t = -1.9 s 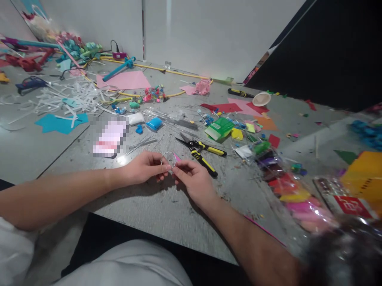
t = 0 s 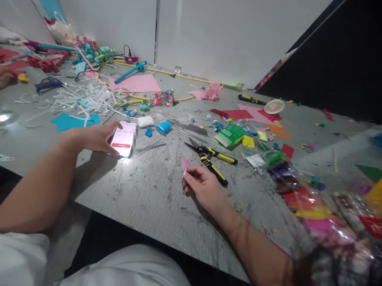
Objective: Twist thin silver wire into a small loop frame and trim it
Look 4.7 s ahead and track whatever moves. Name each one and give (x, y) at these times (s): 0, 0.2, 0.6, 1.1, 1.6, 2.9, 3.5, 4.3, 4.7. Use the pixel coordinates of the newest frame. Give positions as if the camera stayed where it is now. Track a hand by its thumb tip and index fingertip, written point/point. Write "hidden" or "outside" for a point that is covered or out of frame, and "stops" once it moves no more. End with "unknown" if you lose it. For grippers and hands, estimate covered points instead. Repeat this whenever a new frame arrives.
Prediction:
thin silver wire loop: (184, 174) (184, 174) (184, 173) (181, 174) (181, 173) (177, 171) (178, 174) (180, 177) (181, 181)

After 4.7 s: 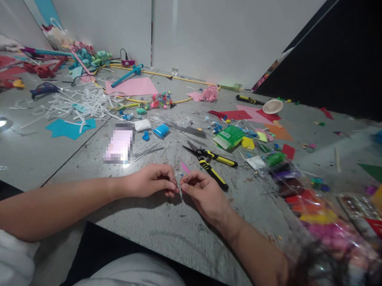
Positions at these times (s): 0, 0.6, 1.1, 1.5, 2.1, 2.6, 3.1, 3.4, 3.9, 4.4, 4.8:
left hand: (179, 187)/(173, 187) (178, 190)/(171, 189) (179, 193)/(172, 193) (180, 192)/(172, 191) (180, 187)/(172, 189) (179, 188)/(172, 189) (179, 189)/(172, 191) (130, 132)/(131, 124) (122, 131)/(122, 122) (121, 132)/(123, 122) (148, 142)/(147, 137)
right hand: (178, 185)/(183, 181) (179, 194)/(183, 188) (178, 201)/(183, 192) (177, 200)/(180, 195) (175, 199)/(178, 196) (173, 196)/(179, 197) (174, 198)/(179, 200) (173, 189)/(180, 188) (172, 192)/(180, 189) (173, 189)/(180, 188) (177, 183)/(177, 187)

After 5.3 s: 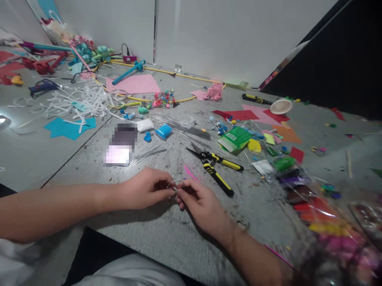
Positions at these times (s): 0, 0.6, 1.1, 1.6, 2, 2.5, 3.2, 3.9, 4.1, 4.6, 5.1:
thin silver wire loop: (175, 189) (174, 188) (175, 187) (173, 184) (172, 188) (171, 192) (173, 188) (173, 193) (172, 191) (176, 200) (174, 199)
left hand: (175, 192)/(172, 193) (179, 195)/(171, 193) (178, 196)/(174, 196) (175, 197)/(178, 183) (174, 199)/(179, 189) (171, 201)/(183, 193) (178, 195)/(176, 188) (174, 197)/(170, 197) (176, 203)/(170, 201) (123, 152)/(129, 141) (123, 137)/(124, 128)
right hand: (176, 189)/(176, 192) (178, 192)/(174, 192) (180, 193)/(174, 188) (180, 191)/(175, 192) (179, 194)/(177, 195) (176, 198)/(176, 204) (178, 193)/(176, 197) (176, 194)/(175, 200) (176, 197)/(176, 202) (179, 194)/(182, 200) (178, 194)/(181, 199)

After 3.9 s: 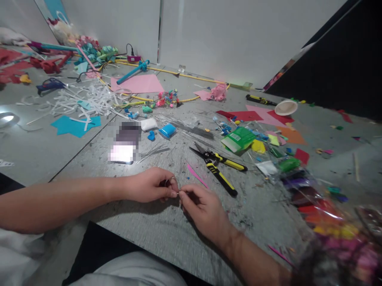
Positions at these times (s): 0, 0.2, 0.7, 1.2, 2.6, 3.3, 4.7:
thin silver wire loop: (176, 191) (175, 189) (179, 198) (177, 197) (177, 196) (172, 186) (181, 180)
left hand: (178, 195)/(173, 195) (180, 200)/(173, 198) (127, 150)/(133, 139) (127, 135)/(128, 126) (140, 143)/(140, 134) (173, 195)/(175, 193) (190, 187)/(184, 192)
right hand: (180, 192)/(178, 198) (179, 195)/(180, 200) (183, 192)/(185, 198) (181, 192)/(185, 198) (180, 190)/(184, 197) (179, 193)/(178, 202) (189, 184)/(188, 185)

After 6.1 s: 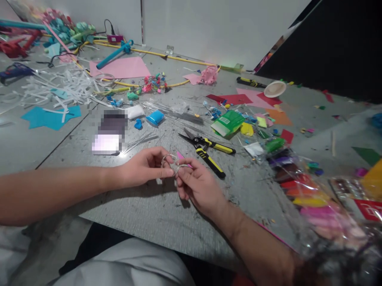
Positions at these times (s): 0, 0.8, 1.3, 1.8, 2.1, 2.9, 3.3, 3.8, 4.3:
left hand: (177, 174)/(170, 164) (179, 173)/(164, 166) (179, 180)/(165, 173) (177, 178)/(163, 172) (178, 177)/(172, 167) (177, 177)/(179, 161) (176, 169)/(177, 157) (175, 172)/(178, 154) (175, 170)/(177, 151)
right hand: (177, 167)/(177, 166) (173, 167)/(173, 169) (175, 180)/(177, 179) (177, 173)/(175, 174) (176, 164)/(177, 174) (177, 168)/(178, 175) (176, 165)/(179, 168) (173, 167)/(177, 167) (177, 166)/(178, 166)

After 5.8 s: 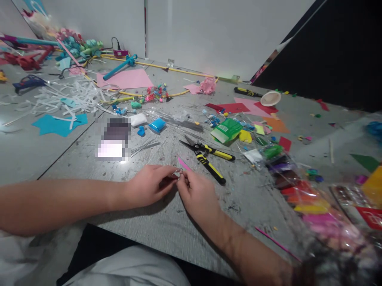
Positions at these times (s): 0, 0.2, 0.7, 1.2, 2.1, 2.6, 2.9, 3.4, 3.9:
thin silver wire loop: (177, 172) (176, 170) (176, 170) (178, 171) (174, 171) (173, 174) (174, 174) (173, 181) (172, 184)

